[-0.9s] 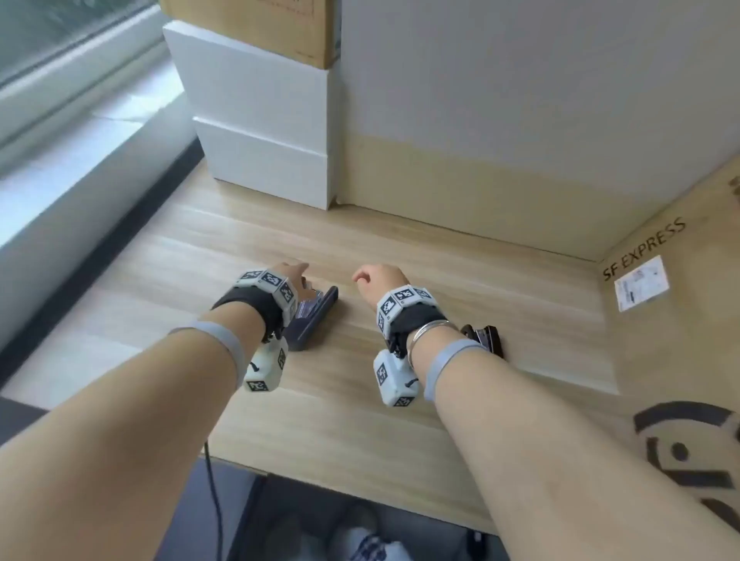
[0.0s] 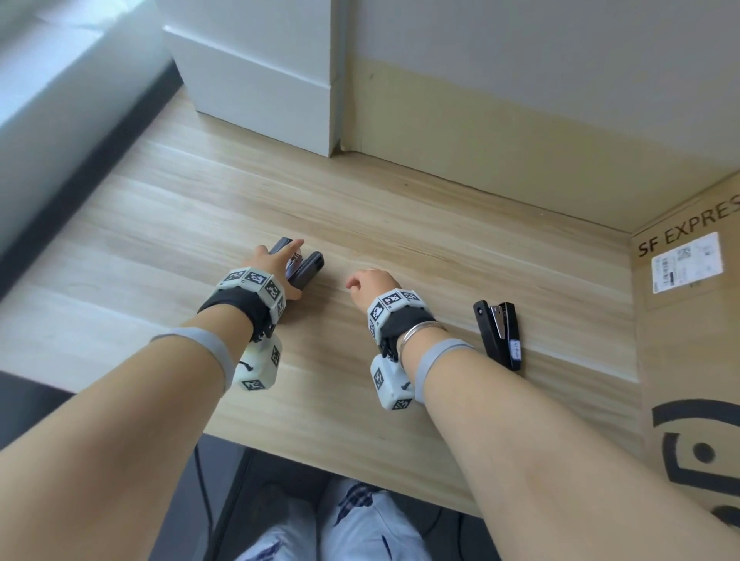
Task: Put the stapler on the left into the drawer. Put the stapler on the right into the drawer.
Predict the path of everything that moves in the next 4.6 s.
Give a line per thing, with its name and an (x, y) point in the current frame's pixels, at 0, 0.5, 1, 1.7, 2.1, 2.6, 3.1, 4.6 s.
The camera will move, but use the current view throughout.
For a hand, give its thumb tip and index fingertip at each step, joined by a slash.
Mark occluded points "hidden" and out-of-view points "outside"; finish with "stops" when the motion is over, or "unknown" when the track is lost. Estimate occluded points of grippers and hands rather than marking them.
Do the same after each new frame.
dark gray stapler: (294, 271) (160, 332) (41, 433) (101, 481) (122, 469) (132, 453) (125, 447) hidden
left hand: (298, 296)/(300, 242) (169, 350)/(171, 295) (61, 453)/(44, 404) (100, 475)/(93, 453) (102, 475)/(114, 428) (115, 473)/(100, 453) (114, 456)/(98, 450) (305, 315)/(307, 318)
right hand: (358, 285)/(346, 287) (269, 316)/(260, 317) (180, 350)/(181, 348) (175, 338)/(176, 330) (174, 338)/(175, 331) (177, 338)/(177, 332) (177, 345)/(175, 338) (481, 333)/(512, 322)

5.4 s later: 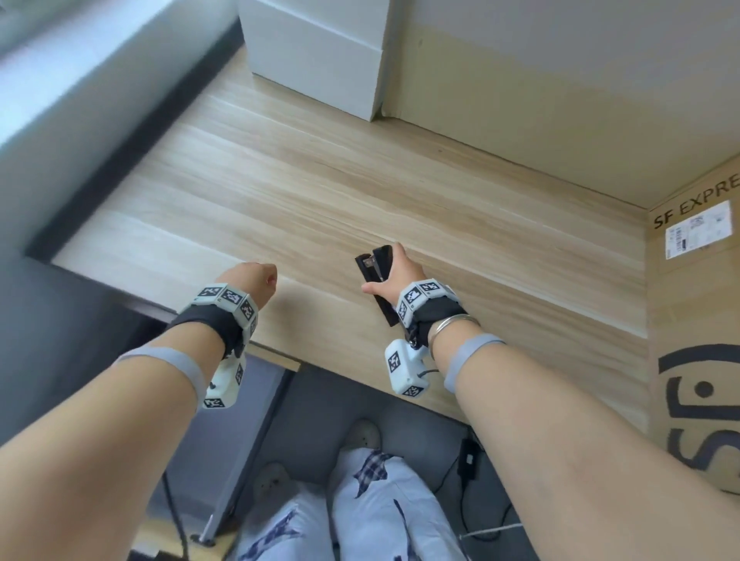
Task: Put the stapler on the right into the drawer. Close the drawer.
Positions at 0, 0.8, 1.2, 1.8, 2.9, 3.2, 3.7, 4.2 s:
dark gray stapler: hidden (162, 384) (162, 384) (162, 384) (162, 384) (162, 384) (185, 340) hidden
black stapler: (379, 280) (186, 391) (210, 409) (218, 411) (173, 429) (173, 429) (210, 372) hidden
gray drawer with wooden front: (220, 445) (220, 445) (220, 445) (220, 445) (220, 445) (207, 409) (222, 375) (226, 352)
left hand: (265, 275)/(268, 282) (129, 392)/(134, 398) (138, 415)/(147, 418) (148, 421)/(159, 423) (87, 521)/(89, 500) (91, 506)/(94, 494) (131, 443)/(125, 427) (186, 389)/(182, 374)
right hand: (360, 288)/(387, 257) (196, 393)/(216, 371) (207, 408)/(234, 391) (215, 405)/(248, 398) (192, 367)/(181, 368) (186, 352)/(173, 358) (233, 299)/(224, 304) (261, 282)/(253, 289)

